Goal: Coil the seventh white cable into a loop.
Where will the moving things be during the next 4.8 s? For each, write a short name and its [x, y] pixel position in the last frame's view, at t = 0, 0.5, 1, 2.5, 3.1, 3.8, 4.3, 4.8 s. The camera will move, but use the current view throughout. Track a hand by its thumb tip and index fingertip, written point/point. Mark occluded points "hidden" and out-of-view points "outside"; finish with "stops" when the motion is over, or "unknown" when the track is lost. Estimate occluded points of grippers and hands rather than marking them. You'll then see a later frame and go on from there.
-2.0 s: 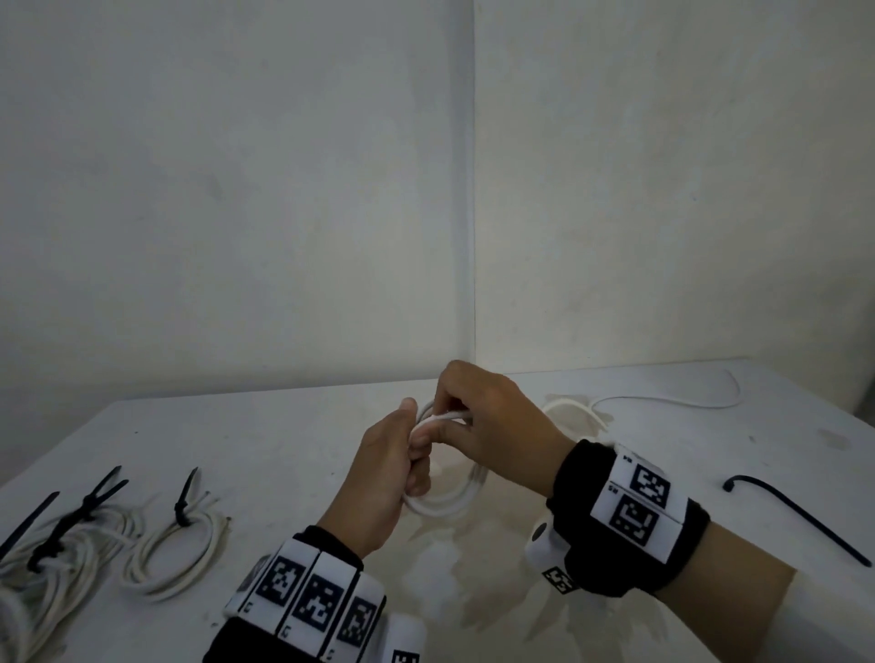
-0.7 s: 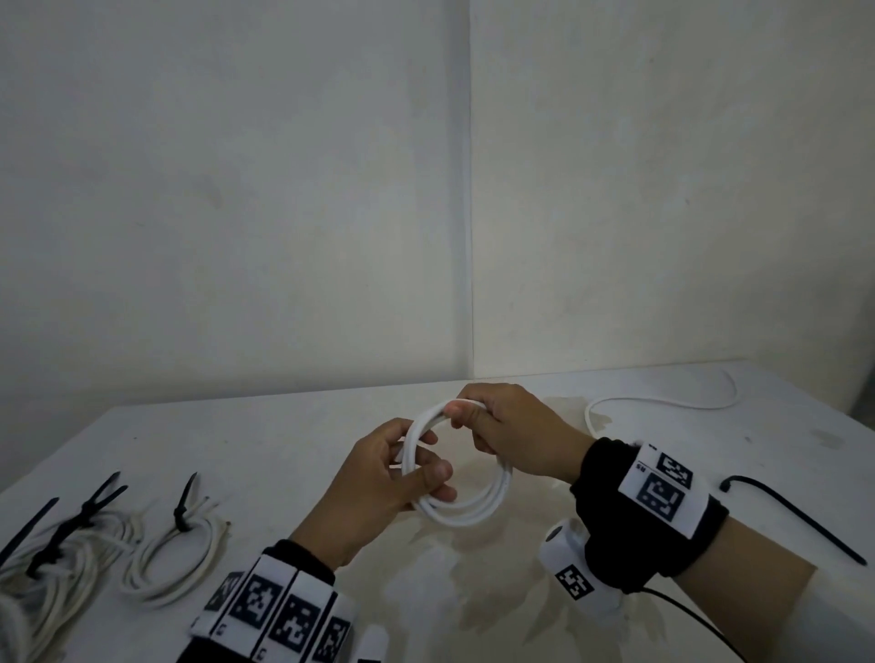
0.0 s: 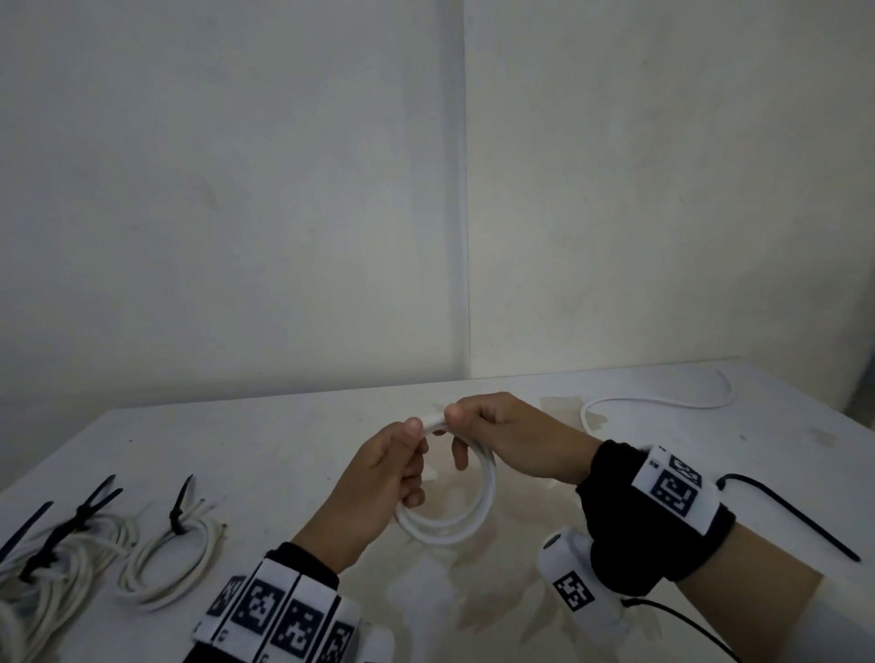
white cable: [446, 481] [443, 475] [416, 491] [393, 437] [420, 485] [420, 446] [428, 442] [416, 435]
left hand: [418, 413]/[428, 452] [407, 419]/[424, 454] [392, 429]/[397, 467] [380, 411]/[388, 443] [403, 419]/[410, 465] [386, 390]/[392, 426] [403, 413]/[413, 440] [383, 401]/[385, 423]
right hand: [440, 400]/[435, 446] [437, 400]/[447, 435] [475, 377]/[493, 393] [384, 456]/[394, 448] [420, 418]/[429, 416] [440, 381]/[422, 422] [432, 389]/[431, 408] [460, 399]/[438, 413]

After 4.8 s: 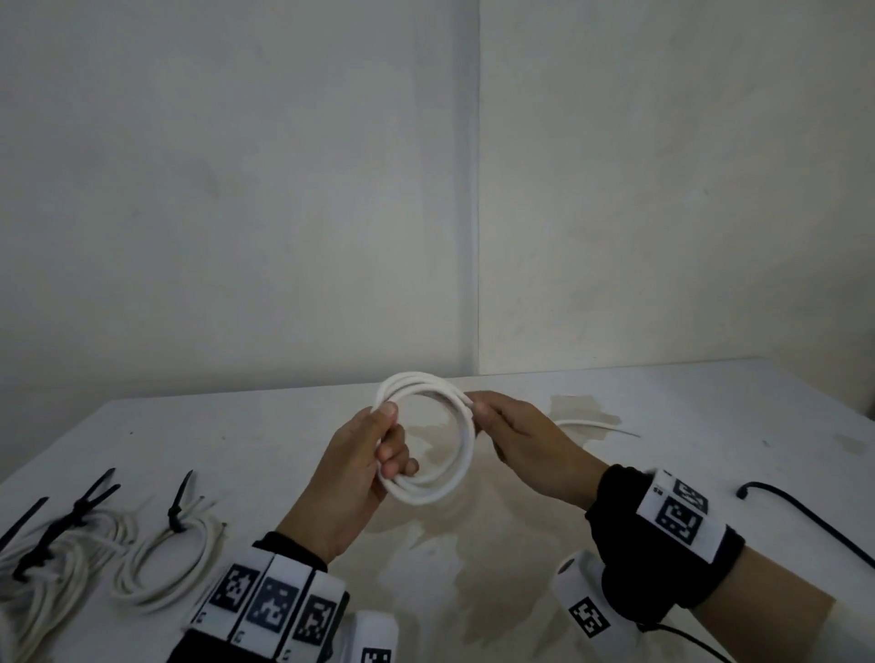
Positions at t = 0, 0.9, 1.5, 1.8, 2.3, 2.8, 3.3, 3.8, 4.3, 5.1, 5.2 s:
white cable: [424, 437] [329, 386] [406, 445] [427, 482] [442, 478] [428, 449] [432, 438] [451, 463] [463, 489] [452, 469] [448, 467]
left hand: [389, 401]/[392, 425] [315, 366]/[322, 381] [408, 413]/[414, 442] [413, 413]/[427, 465] [421, 407]/[427, 454] [390, 387]/[405, 432] [385, 379]/[408, 422] [410, 409]/[424, 447] [453, 431]/[445, 466] [434, 414]/[434, 448] [428, 411]/[430, 445]
right hand: [471, 400]/[447, 414] [465, 451]/[429, 423] [400, 457]/[416, 438] [429, 420]/[433, 421] [472, 386]/[468, 390] [470, 399]/[465, 409] [440, 409]/[451, 431] [458, 415]/[478, 422] [463, 431]/[476, 428] [451, 434]/[448, 435] [449, 433]/[442, 437]

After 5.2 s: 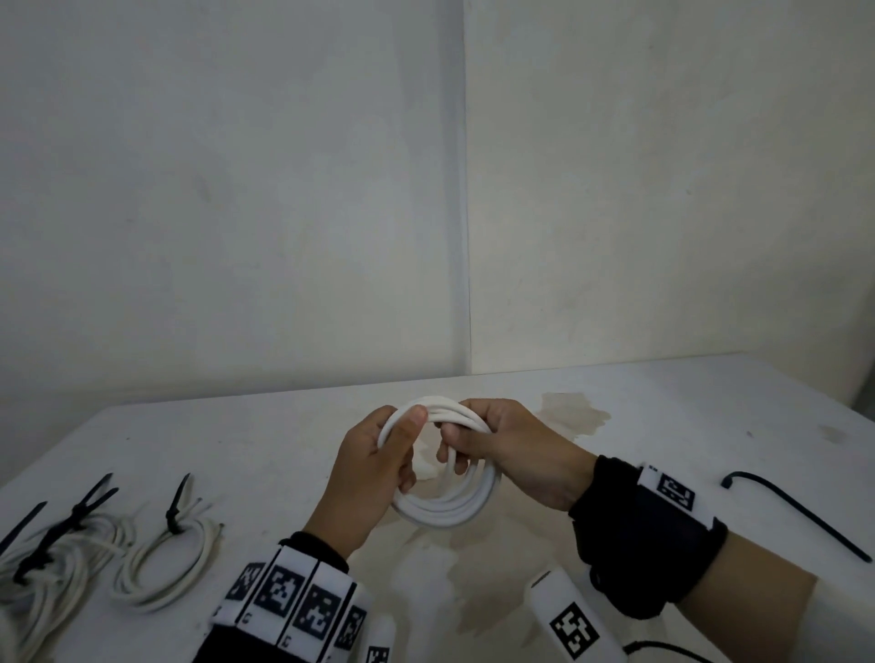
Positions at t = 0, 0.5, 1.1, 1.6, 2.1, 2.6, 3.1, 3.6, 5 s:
white cable: [437, 462] [441, 458] [431, 461] [427, 438] [458, 474] [459, 467] [424, 441] [420, 447] [439, 474]
left hand: [418, 408]/[420, 441] [418, 406]/[421, 441] [407, 403]/[411, 440] [394, 386]/[413, 433] [457, 435]/[450, 449] [442, 432]/[450, 453] [396, 397]/[399, 437] [405, 413]/[398, 452] [429, 439]/[424, 457]
right hand: [438, 429]/[432, 433] [447, 461]/[445, 422] [463, 437]/[451, 429] [450, 410]/[438, 419] [447, 426]/[459, 432] [450, 416]/[467, 432] [476, 415]/[472, 397] [472, 436]/[474, 447] [446, 422]/[446, 436]

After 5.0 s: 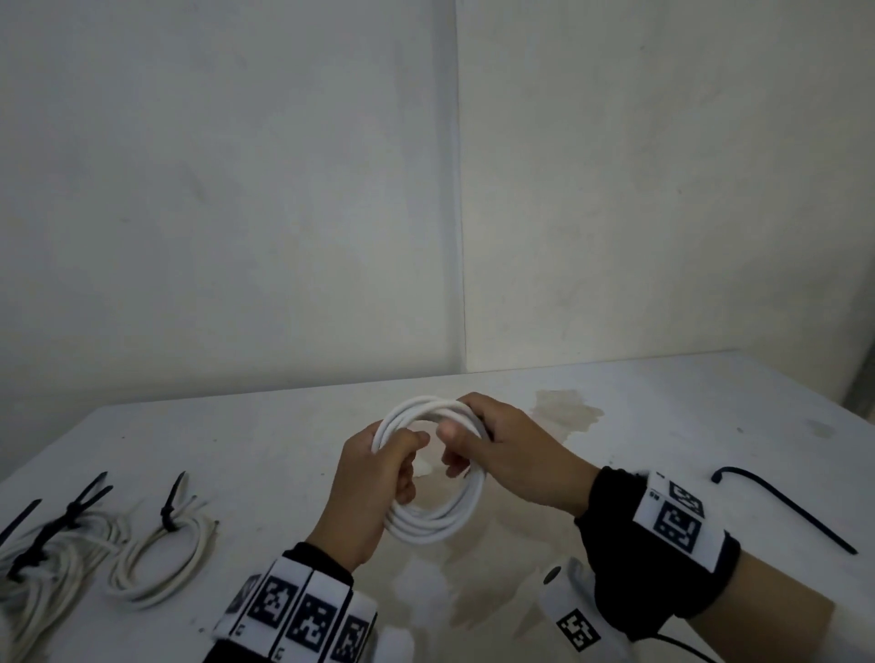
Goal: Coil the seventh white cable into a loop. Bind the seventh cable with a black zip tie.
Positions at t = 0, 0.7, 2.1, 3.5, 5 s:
white cable: [431, 469] [458, 469] [582, 475] [465, 476] [469, 480]
black zip tie: [785, 499] [785, 499] [780, 510] [477, 460] [454, 434]
left hand: [422, 435]/[416, 452] [447, 415]/[445, 451] [568, 414]/[555, 447] [451, 414]/[456, 408] [428, 408]/[450, 445]
right hand: [438, 418]/[438, 432] [478, 406]/[465, 432] [756, 482]/[757, 481] [486, 470]/[465, 470] [456, 426]/[468, 465]

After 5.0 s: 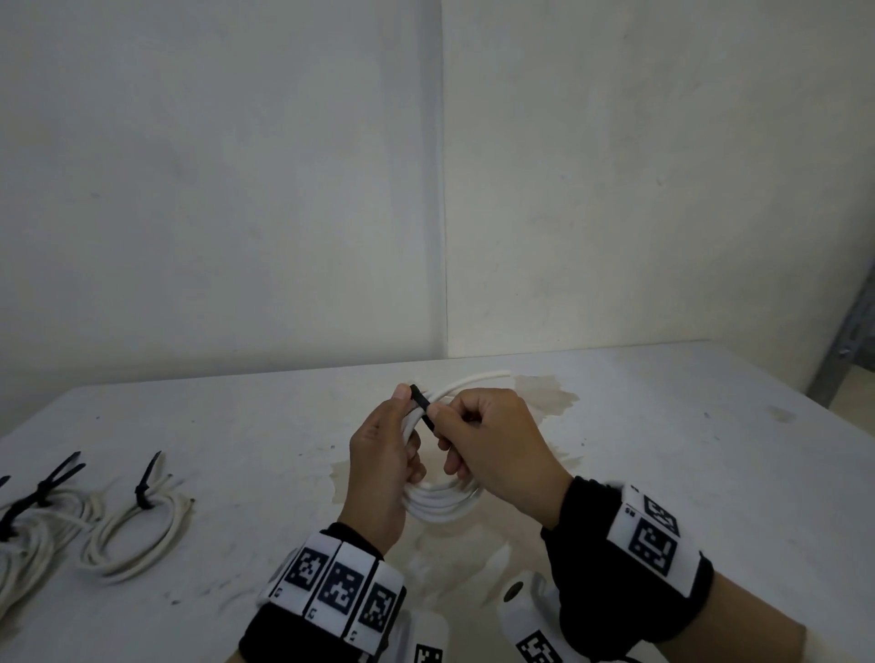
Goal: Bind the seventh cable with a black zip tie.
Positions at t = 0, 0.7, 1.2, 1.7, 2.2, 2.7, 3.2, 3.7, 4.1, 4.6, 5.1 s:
white cable: [442, 455] [433, 448] [435, 449] [423, 447] [432, 445] [437, 481] [442, 482] [447, 480] [452, 479] [473, 487] [465, 499]
black zip tie: [424, 407] [413, 400] [415, 399] [410, 404] [414, 393] [434, 440] [436, 425] [434, 405] [447, 392] [465, 389] [460, 399]
left hand: [404, 386]/[424, 422] [396, 380]/[421, 406] [400, 382]/[419, 416] [394, 381]/[416, 413] [409, 381]/[431, 395] [428, 416]/[439, 416] [432, 408]/[450, 424] [430, 412]/[444, 427] [417, 404]/[428, 429] [447, 414]/[460, 456] [460, 412]/[472, 435]
right hand: [430, 403]/[439, 440] [420, 399]/[429, 435] [422, 396]/[430, 435] [425, 403]/[420, 421] [416, 403]/[416, 417] [407, 384]/[408, 404] [425, 370]/[436, 397] [426, 382]/[434, 402] [436, 379]/[448, 400] [454, 377]/[461, 391] [450, 392]/[461, 403]

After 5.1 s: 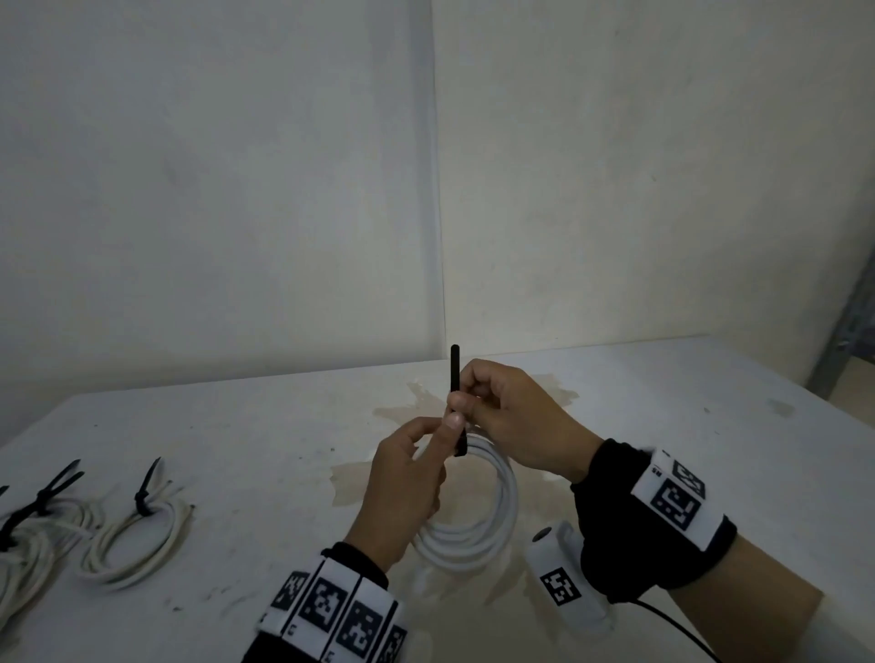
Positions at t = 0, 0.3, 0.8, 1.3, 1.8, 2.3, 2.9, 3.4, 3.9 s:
white cable: [463, 500] [467, 487] [465, 485] [446, 487] [413, 480] [373, 462] [351, 458] [234, 541] [128, 567]
black zip tie: [457, 401] [459, 391] [459, 385] [449, 382] [394, 380] [336, 369] [350, 379] [234, 456] [145, 489]
left hand: [457, 413]/[470, 436] [455, 407]/[471, 414] [456, 396]/[472, 428] [447, 398]/[458, 430] [395, 394]/[407, 433] [347, 385]/[357, 419] [316, 449]/[309, 424] [198, 513]/[199, 508] [69, 547]/[79, 562]
right hand: [447, 393]/[458, 404] [445, 389]/[461, 399] [450, 375]/[459, 386] [445, 365]/[451, 382] [415, 397]/[387, 407] [383, 434]/[381, 383] [381, 425]/[381, 398] [263, 494]/[276, 454] [184, 529]/[201, 498]

